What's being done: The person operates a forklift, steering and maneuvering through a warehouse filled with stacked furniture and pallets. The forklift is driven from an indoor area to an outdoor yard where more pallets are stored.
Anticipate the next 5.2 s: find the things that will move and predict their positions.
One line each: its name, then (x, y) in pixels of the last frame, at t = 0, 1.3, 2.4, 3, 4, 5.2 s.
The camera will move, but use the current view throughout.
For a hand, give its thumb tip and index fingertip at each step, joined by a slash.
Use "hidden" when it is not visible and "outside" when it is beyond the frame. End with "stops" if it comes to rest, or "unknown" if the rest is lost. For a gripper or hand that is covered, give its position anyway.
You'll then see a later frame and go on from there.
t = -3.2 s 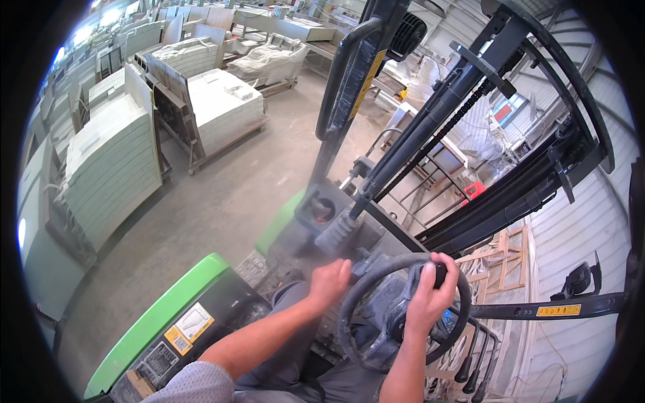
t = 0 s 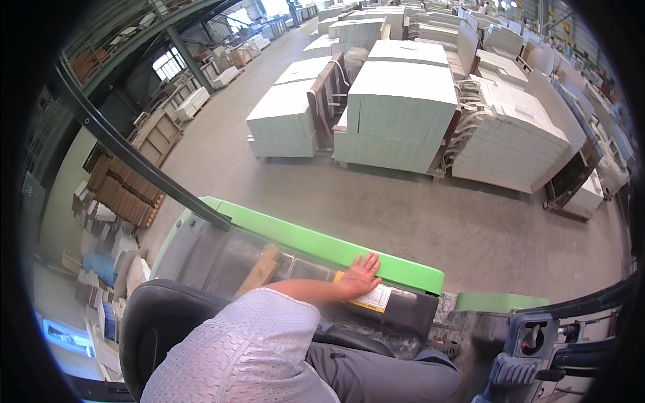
green forklift: (373, 312) (366, 309) (340, 298) (340, 302) (336, 274) (358, 296)
left hand: (378, 280)/(377, 260) (367, 277)/(370, 258) (336, 256)/(343, 239) (329, 249)/(337, 231) (328, 250)/(337, 232) (331, 242)/(340, 225)

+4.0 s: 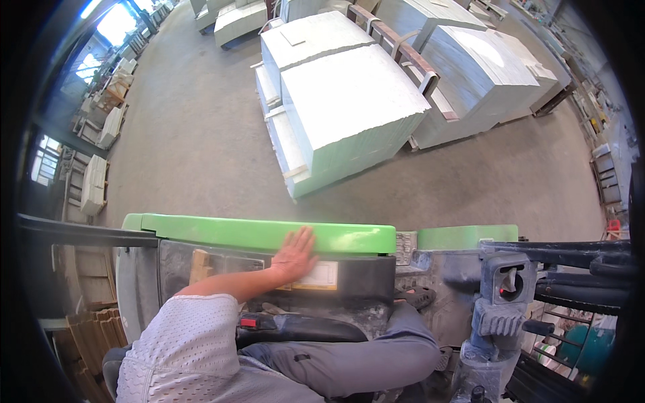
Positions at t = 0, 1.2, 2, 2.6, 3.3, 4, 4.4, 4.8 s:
green forklift: (353, 287) (380, 289) (393, 296) (395, 292) (397, 286) (460, 313) (358, 300) (336, 285)
left hand: (315, 259)/(311, 235) (312, 249)/(310, 226) (313, 248)/(311, 225) (335, 254)/(333, 230) (317, 239)/(316, 216) (317, 225)/(318, 202) (325, 247)/(323, 223) (331, 242)/(330, 217)

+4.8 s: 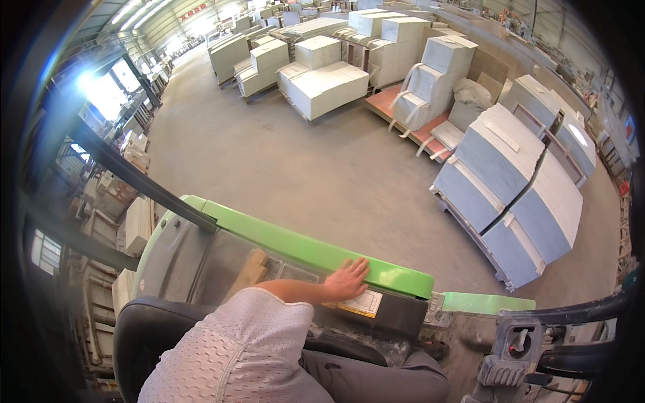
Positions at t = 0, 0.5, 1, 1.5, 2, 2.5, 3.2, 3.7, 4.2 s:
green forklift: (368, 314) (333, 286) (306, 250) (286, 216) (273, 193) (263, 168) (254, 152) (246, 144) (240, 138)
left hand: (365, 287)/(367, 266) (348, 268)/(351, 249) (332, 243)/(337, 227) (320, 226)/(328, 212) (311, 209)/(320, 197) (298, 184)/(307, 175) (285, 164)/(295, 156) (274, 154)/(283, 147) (263, 143)/(272, 137)
right hand: outside/(430, 401) (384, 386)/(392, 386) (337, 353)/(345, 357) (300, 302)/(308, 312) (267, 264)/(274, 279) (225, 234)/(229, 252) (193, 205)/(195, 224) unknown

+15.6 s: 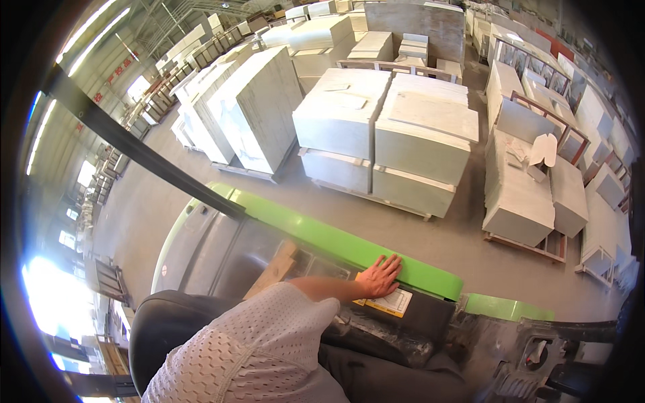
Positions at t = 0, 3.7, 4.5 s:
left hand: (396, 285)/(398, 265) (176, 184)/(180, 177) (173, 173)/(176, 166)

